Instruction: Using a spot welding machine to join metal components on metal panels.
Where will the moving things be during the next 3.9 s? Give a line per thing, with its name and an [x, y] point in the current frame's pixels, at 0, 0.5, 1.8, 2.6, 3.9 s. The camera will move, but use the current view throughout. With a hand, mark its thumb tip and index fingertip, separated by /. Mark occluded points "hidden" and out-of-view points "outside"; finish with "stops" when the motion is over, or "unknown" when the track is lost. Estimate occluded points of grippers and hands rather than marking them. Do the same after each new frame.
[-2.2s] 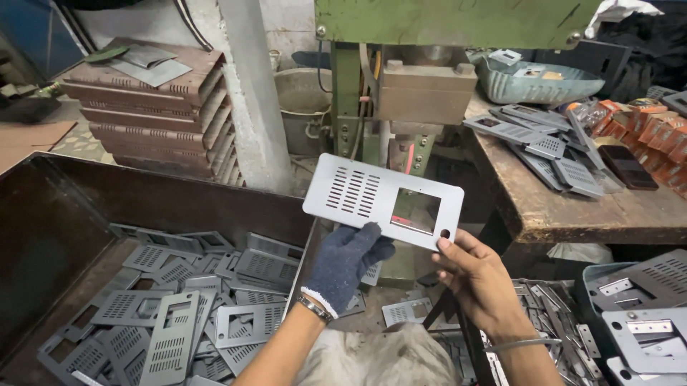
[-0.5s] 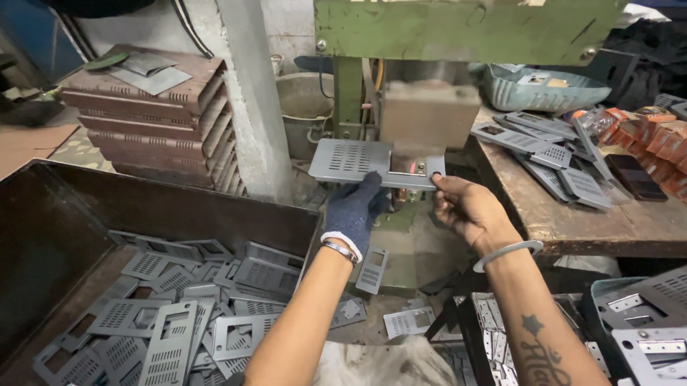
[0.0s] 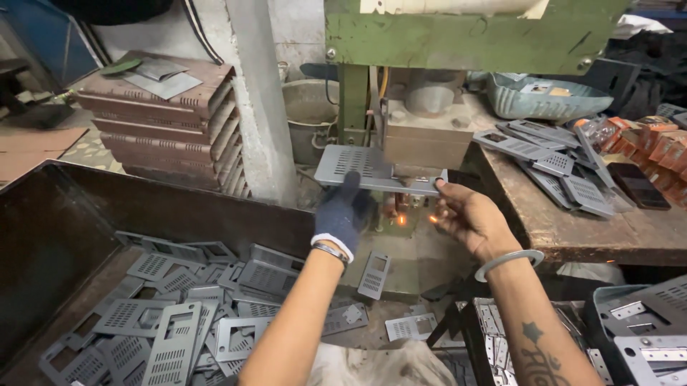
grey slotted metal panel with hinge: [381, 172] [385, 170] [368, 169] [358, 171] [553, 225]
left hand: [355, 178]/[353, 177] [358, 179]/[354, 178] [337, 173]/[341, 172] [331, 176]/[333, 173] [292, 286]/[296, 271]
right hand: [442, 184]/[442, 190] [447, 187]/[449, 191] [428, 180]/[428, 187] [453, 211]/[440, 219] [571, 245]/[564, 243]

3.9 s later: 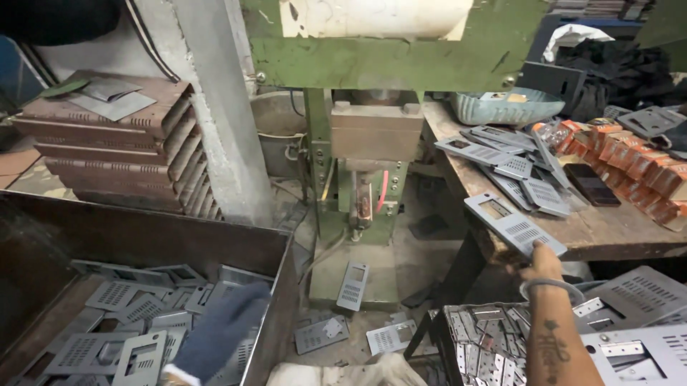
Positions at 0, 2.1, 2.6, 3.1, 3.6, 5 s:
grey slotted metal panel with hinge: [514, 224] hidden [496, 219] stops
grey slotted metal panel: hidden [27, 300] [172, 268] [294, 273] [298, 284] [268, 276]
small metal hinge: hidden hidden [495, 315] [353, 281] [341, 295] [321, 290]
left hand: [260, 305]/[265, 289] [42, 285]/[102, 240] [247, 261]/[254, 242] [324, 288]/[329, 273] [320, 289]/[329, 275] [295, 283]/[301, 264]

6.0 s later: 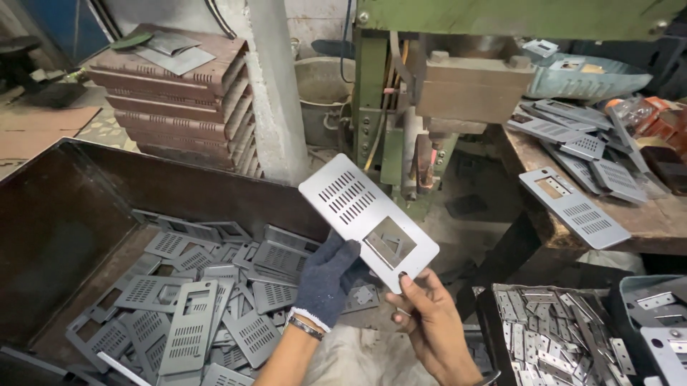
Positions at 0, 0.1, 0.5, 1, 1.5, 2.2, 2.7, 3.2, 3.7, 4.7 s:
grey slotted metal panel: [368, 222] [371, 217] [390, 187] [427, 147] [427, 152] [430, 148] [436, 159] [427, 146] [421, 146] [405, 311]
small metal hinge: [377, 253] [381, 249] [408, 218] [442, 159] [443, 167] [442, 160] [444, 170] [432, 156] [421, 156] [381, 327]
left hand: [354, 245]/[359, 224] [356, 240]/[359, 218] [377, 210]/[384, 199] [415, 152]/[419, 147] [416, 156]/[423, 150] [403, 142]/[404, 142] [411, 147]/[415, 149] [400, 134]/[398, 139] [394, 131]/[394, 131] [397, 291]/[402, 280]
right hand: [408, 280]/[405, 274] [413, 275]/[410, 269] [443, 242]/[440, 238] [476, 176]/[481, 181] [473, 177]/[477, 179] [475, 179]/[480, 186] [480, 186]/[484, 194] [464, 181]/[463, 185] [454, 174]/[457, 178] [528, 308]/[515, 311]

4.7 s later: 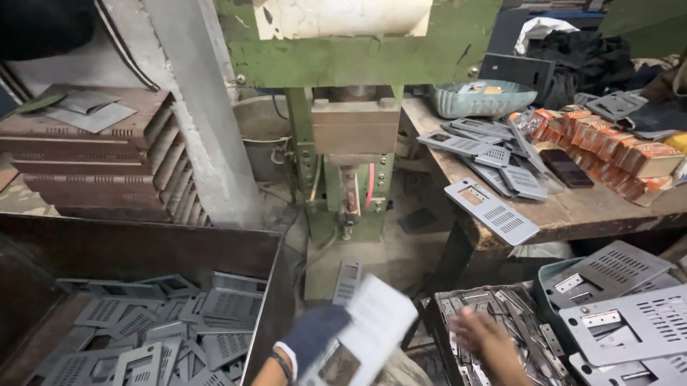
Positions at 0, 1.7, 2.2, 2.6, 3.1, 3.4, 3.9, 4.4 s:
grey slotted metal panel: [360, 338] hidden hidden [485, 214] stops
small metal hinge: [325, 362] hidden hidden hidden [464, 199] stops
grey slotted metal panel: [231, 306] [240, 301] [240, 321] [208, 288] [301, 290] [325, 296] [332, 282] [324, 243]
small metal hinge: hidden hidden hidden hidden [332, 261] [341, 262] [370, 261] [358, 258]
left hand: [344, 320]/[349, 308] [222, 325]/[220, 320] [241, 332]/[242, 334] [194, 299]/[200, 286] [276, 269]/[290, 289] [302, 277]/[316, 284] [273, 243]/[309, 261] [325, 267]/[331, 257]

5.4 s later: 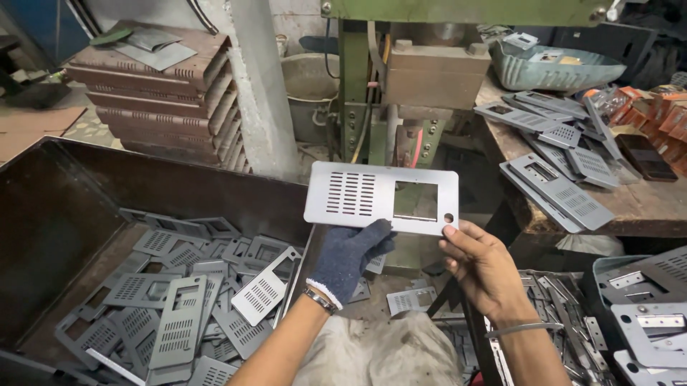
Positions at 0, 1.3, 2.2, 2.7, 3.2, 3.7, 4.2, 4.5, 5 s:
grey slotted metal panel: [381, 198] [377, 142] [389, 142] [389, 141] [365, 136] [363, 140] [254, 106] [353, 225] [542, 202]
small metal hinge: [414, 219] [415, 149] [425, 148] [426, 147] [395, 145] [393, 149] [294, 124] [372, 145] [510, 180]
left hand: [382, 224]/[384, 217] [380, 152]/[378, 149] [359, 150]/[355, 147] [358, 148]/[353, 144] [330, 143]/[329, 137] [332, 150]/[330, 144] [229, 123]/[227, 110] [330, 220]/[334, 210] [379, 262]/[380, 248]
right hand: [451, 227]/[449, 227] [441, 150]/[440, 154] [455, 152]/[453, 157] [461, 152]/[458, 156] [435, 147]/[433, 150] [435, 153]/[431, 157] [475, 189]/[464, 194] [431, 218]/[439, 195] [595, 230]/[596, 233]

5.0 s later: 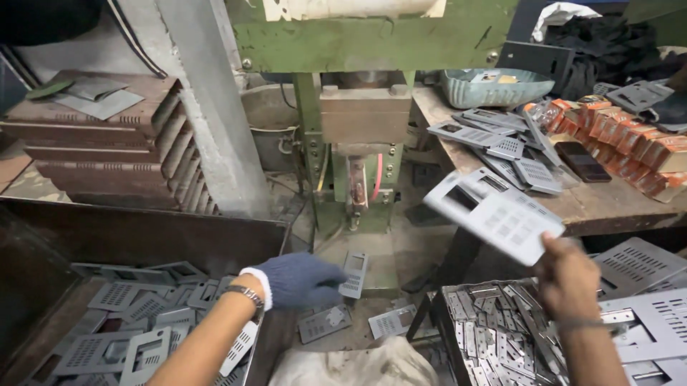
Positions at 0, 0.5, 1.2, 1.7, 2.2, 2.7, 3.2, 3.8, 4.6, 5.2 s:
grey slotted metal panel: [494, 216] [524, 195] [517, 196] stops
small metal hinge: [463, 197] [501, 180] stops
grey slotted metal panel: [240, 343] [240, 343] [240, 343] [252, 335] [170, 252] [238, 288] [345, 267] [326, 267] [316, 239] [314, 235]
small metal hinge: hidden hidden hidden hidden [503, 335] [452, 272] [366, 241] [371, 252] [366, 249] [366, 244]
left hand: [339, 293]/[342, 278] [246, 294]/[250, 283] [243, 329]/[222, 313] [254, 341]/[246, 332] [173, 273]/[179, 248] [251, 249]/[300, 224] [372, 296]/[330, 217] [360, 295]/[349, 208] [328, 255]/[334, 247] [326, 253]/[336, 251]
right hand: [546, 237]/[547, 240] [577, 211]/[579, 210] [515, 356]/[511, 344] [502, 364]/[516, 359] [497, 346]/[507, 345] [462, 280]/[458, 275] [380, 248]/[378, 235] [396, 261]/[384, 254] [403, 254]/[395, 249] [404, 252]/[400, 250]

